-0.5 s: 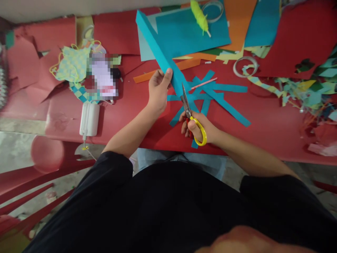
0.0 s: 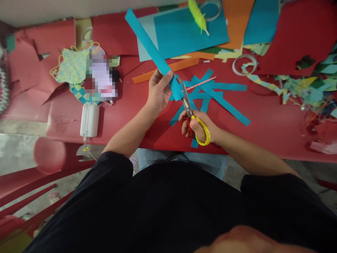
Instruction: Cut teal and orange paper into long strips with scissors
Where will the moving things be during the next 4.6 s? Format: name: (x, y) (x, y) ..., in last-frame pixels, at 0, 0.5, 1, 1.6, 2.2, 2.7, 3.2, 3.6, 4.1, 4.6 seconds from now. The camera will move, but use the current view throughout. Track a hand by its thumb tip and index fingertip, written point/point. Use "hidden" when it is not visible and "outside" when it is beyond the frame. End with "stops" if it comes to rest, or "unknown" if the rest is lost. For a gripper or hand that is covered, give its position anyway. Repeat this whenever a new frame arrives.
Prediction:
yellow and red handled scissors: (190, 114) (191, 110) (192, 107) (195, 108) (192, 109) (194, 107) (194, 105) stops
long folded teal paper: (155, 55) (165, 46) (167, 47) (175, 46) (169, 46) (166, 49) (167, 52) (165, 53) (170, 56) (169, 55)
left hand: (170, 69)/(168, 75) (181, 77)/(170, 60) (182, 79)/(171, 60) (187, 94)/(177, 62) (181, 82)/(181, 77) (185, 88)/(185, 87) (186, 88)/(184, 88) (180, 77)/(178, 84) (183, 87)/(183, 91) (184, 84)/(185, 85)
right hand: (191, 121)/(180, 121) (191, 117)/(181, 116) (191, 111)/(183, 116) (197, 115)/(184, 115) (187, 115)/(185, 118) (196, 119)/(183, 114) (191, 109)/(189, 115) unknown

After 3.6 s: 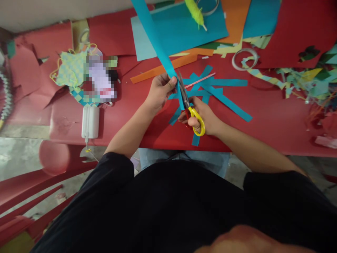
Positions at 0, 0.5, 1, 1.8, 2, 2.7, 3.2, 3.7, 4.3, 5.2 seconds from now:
long folded teal paper: (161, 51) (166, 53) (165, 53) (166, 53) (166, 53) (159, 57) (170, 67) (166, 64) (177, 77) (180, 89)
left hand: (177, 75)/(176, 82) (180, 85)/(181, 89) (181, 82)/(183, 83) (181, 82)/(181, 84) (181, 82)/(182, 84) (174, 76)/(179, 80) (182, 87)/(184, 88) (178, 81)/(180, 85) (182, 88)/(181, 92) (183, 89)/(183, 91)

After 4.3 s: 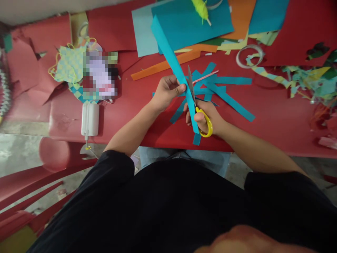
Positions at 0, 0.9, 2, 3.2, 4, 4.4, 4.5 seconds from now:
long folded teal paper: (180, 74) (183, 87) (188, 93) (188, 100) (193, 112) (188, 108) (189, 109)
left hand: (185, 85)/(184, 90) (186, 87)/(186, 89) (186, 86)/(184, 91) (184, 84)/(186, 88) (188, 87)/(189, 90) (183, 77)/(183, 84) (183, 78)/(183, 84)
right hand: (196, 116)/(185, 114) (195, 120)/(184, 115) (197, 115)/(186, 115) (191, 111)/(190, 117) (194, 117)/(188, 120) (189, 117)/(186, 119) (191, 120)/(186, 119)

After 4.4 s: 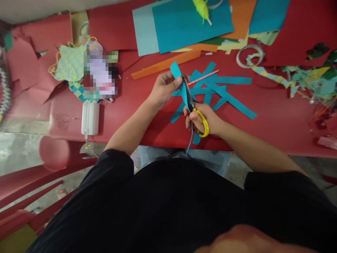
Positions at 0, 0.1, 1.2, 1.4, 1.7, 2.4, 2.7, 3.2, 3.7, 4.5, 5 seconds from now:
yellow and red handled scissors: (192, 108) (192, 108) (194, 108) (194, 107) (197, 104) (243, 64) (242, 64) (244, 63) (241, 65) (236, 67) (246, 68)
long folded teal paper: (188, 107) (189, 108) (189, 112) (188, 111) (189, 110) (180, 101) (182, 90) (184, 99) (188, 94) stops
long folded orange paper: (166, 64) (166, 64) (166, 64) (166, 64) (166, 64) (166, 64) (166, 64) (166, 64) (170, 64) (220, 59) (238, 57)
left hand: (183, 76)/(183, 83) (183, 77)/(183, 83) (186, 85)/(188, 88) (185, 87)/(187, 89) (182, 73)/(180, 82) (159, 77)/(154, 70) (151, 75)/(148, 73) (152, 81)/(156, 81) (155, 74)/(155, 68) (176, 78)/(176, 81) (197, 97)/(196, 79)
right hand: (189, 115)/(186, 118) (191, 119)/(185, 119) (194, 121)/(187, 121) (189, 115)/(192, 117) (193, 114)/(195, 114) (273, 50)/(226, 76) (257, 56)/(223, 76) (254, 52)/(224, 76) (244, 55)/(221, 76) (212, 74)/(218, 73) (217, 71)/(226, 71)

